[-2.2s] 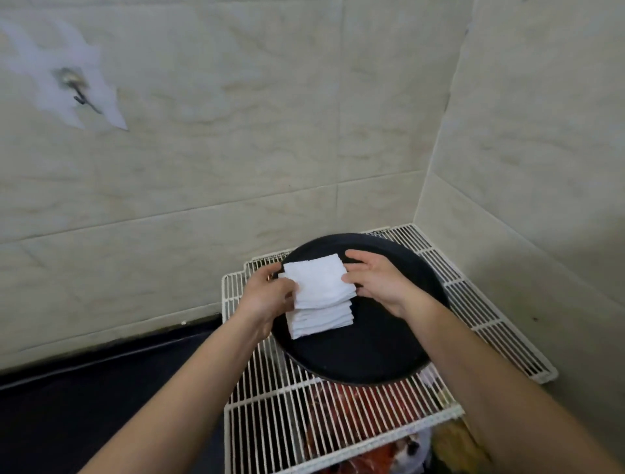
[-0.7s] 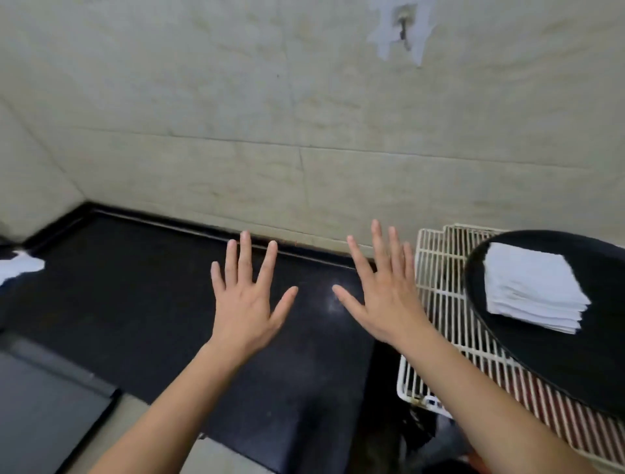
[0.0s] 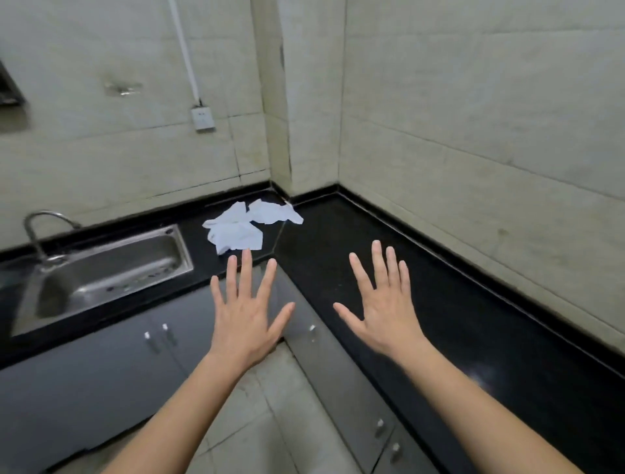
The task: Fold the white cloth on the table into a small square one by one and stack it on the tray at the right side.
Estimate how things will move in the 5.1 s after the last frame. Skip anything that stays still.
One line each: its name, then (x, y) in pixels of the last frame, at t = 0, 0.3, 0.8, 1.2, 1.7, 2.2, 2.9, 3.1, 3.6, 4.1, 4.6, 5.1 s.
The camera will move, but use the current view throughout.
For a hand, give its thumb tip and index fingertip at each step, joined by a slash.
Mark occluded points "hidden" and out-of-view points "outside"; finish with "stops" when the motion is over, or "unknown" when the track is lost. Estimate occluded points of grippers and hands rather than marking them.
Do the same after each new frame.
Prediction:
white square cloth: (237, 237) (237, 237) (237, 237) (237, 237) (236, 239) (252, 212) (326, 208) (340, 197) (315, 259) (318, 254) (324, 256) (324, 251)
left hand: (288, 302)/(267, 261) (250, 278)/(232, 246) (246, 210)/(235, 194) (231, 227)/(224, 214) (218, 255)/(219, 250) (236, 200)/(239, 205) (313, 187)/(314, 184) (315, 182)/(317, 179) (276, 263)/(280, 261) (292, 246)/(297, 245) (310, 234)/(311, 234) (314, 233)/(316, 226)
right hand: (340, 303)/(358, 254) (294, 274)/(307, 235) (286, 205)/(294, 178) (261, 211)/(264, 187) (250, 249)/(250, 248) (269, 204)/(271, 205) (354, 197)/(349, 194) (359, 196)/(356, 192) (322, 277)/(322, 279) (332, 268)/(334, 262) (350, 253)/(352, 251) (343, 246)/(354, 242)

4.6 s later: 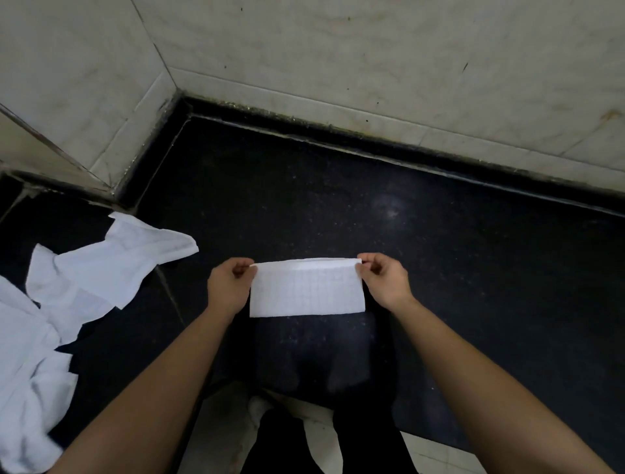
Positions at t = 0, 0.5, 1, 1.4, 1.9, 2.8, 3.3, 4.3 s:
white square cloth: (308, 288) (307, 285) (307, 287) (310, 285) (296, 293) (318, 290) (333, 243) (315, 316)
left hand: (253, 267)/(251, 262) (264, 267)/(253, 246) (290, 294)/(282, 266) (287, 295)/(279, 267) (272, 315)/(249, 286) (303, 250)/(304, 247) (306, 208)/(312, 203) (298, 372)/(297, 366)
right hand: (360, 265)/(358, 259) (345, 265)/(353, 240) (321, 294)/(331, 260) (329, 288)/(350, 253) (341, 294)/(344, 293) (356, 261)/(355, 233) (376, 221)/(371, 215) (346, 370)/(350, 359)

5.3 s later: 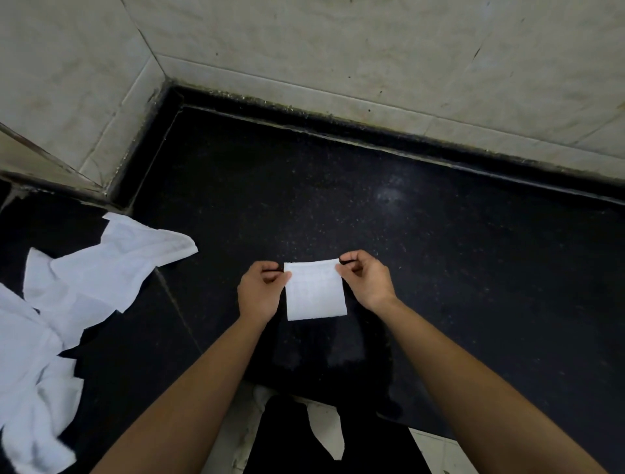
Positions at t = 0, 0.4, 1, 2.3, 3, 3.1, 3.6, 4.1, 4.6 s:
white square cloth: (315, 290) (315, 291) (312, 289) (357, 286) (351, 386) (371, 415) outside outside outside
left hand: (289, 272)/(277, 265) (303, 312)/(293, 270) (304, 314)/(289, 270) (363, 280)/(352, 261) (317, 385)/(346, 351) (339, 411)/(369, 376) outside outside outside
right hand: (339, 265)/(341, 259) (330, 305)/(330, 266) (331, 302)/(343, 266) (402, 265)/(399, 249) (387, 426)/(382, 367) (406, 469)/(405, 399) outside outside outside

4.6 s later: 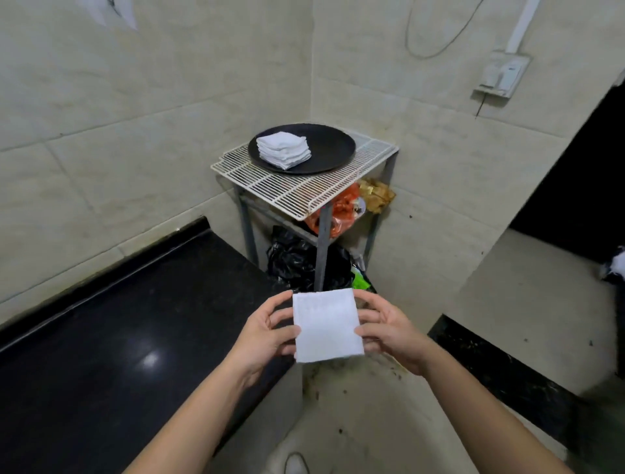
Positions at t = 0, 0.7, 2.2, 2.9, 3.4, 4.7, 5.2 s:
white square cloth: (327, 325) (328, 153) (330, 124) hidden hidden hidden hidden
left hand: (301, 331)/(296, 294) (314, 152)/(304, 139) (304, 84)/(290, 91) outside unknown
right hand: (356, 333)/(347, 297) (346, 153)/(342, 135) (324, 89)/(320, 86) (61, 387)/outside unknown

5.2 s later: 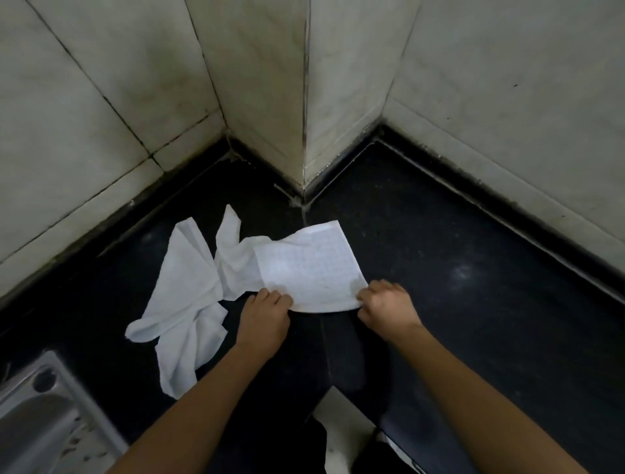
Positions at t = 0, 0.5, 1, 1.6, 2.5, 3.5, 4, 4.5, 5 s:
white square cloth: (312, 271) (428, 306) (466, 343) (431, 316) (416, 345) (410, 331) (403, 330) (405, 332) (398, 338)
left hand: (275, 325)/(283, 316) (378, 284)/(381, 294) (426, 313)/(433, 317) (373, 353)/(381, 348) (370, 341)/(366, 334) (395, 319)/(387, 289) (399, 341)/(394, 302) (395, 352)/(379, 316) (383, 337)/(371, 309)
right hand: (372, 323)/(370, 313) (522, 302)/(510, 301) (582, 351)/(562, 353) (505, 375)/(497, 362) (485, 364)/(491, 359) (451, 337)/(455, 308) (420, 350)/(427, 311) (456, 354)/(463, 350) (453, 340)/(452, 331)

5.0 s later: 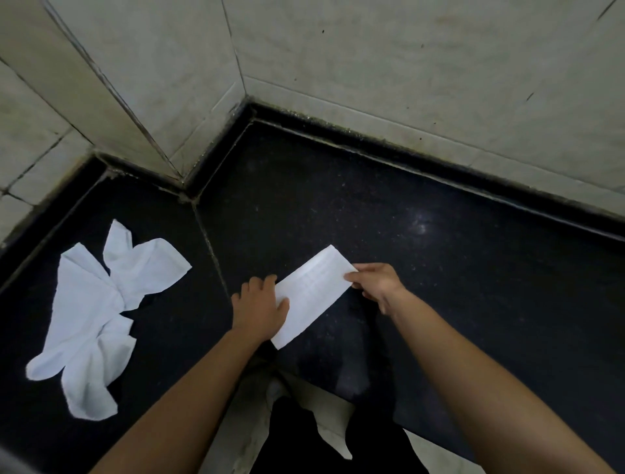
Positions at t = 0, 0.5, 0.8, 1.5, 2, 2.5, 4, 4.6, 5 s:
white square cloth: (309, 293) (300, 305) (325, 231) (322, 305) (323, 301) (321, 284) (319, 281) (316, 315) (315, 316)
left hand: (285, 296)/(272, 274) (305, 266)/(312, 258) (300, 215)/(306, 206) (299, 353)/(303, 346) (302, 342)/(303, 337) (300, 270)/(296, 267) (311, 299)/(299, 260) (295, 319)/(273, 300) (306, 310)/(294, 261)
right hand: (345, 277)/(346, 270) (344, 284)/(336, 277) (359, 230)/(354, 221) (352, 355)/(351, 347) (351, 351)/(360, 346) (343, 268)/(346, 266) (328, 295)/(340, 255) (337, 303)/(339, 298) (335, 305)/(336, 303)

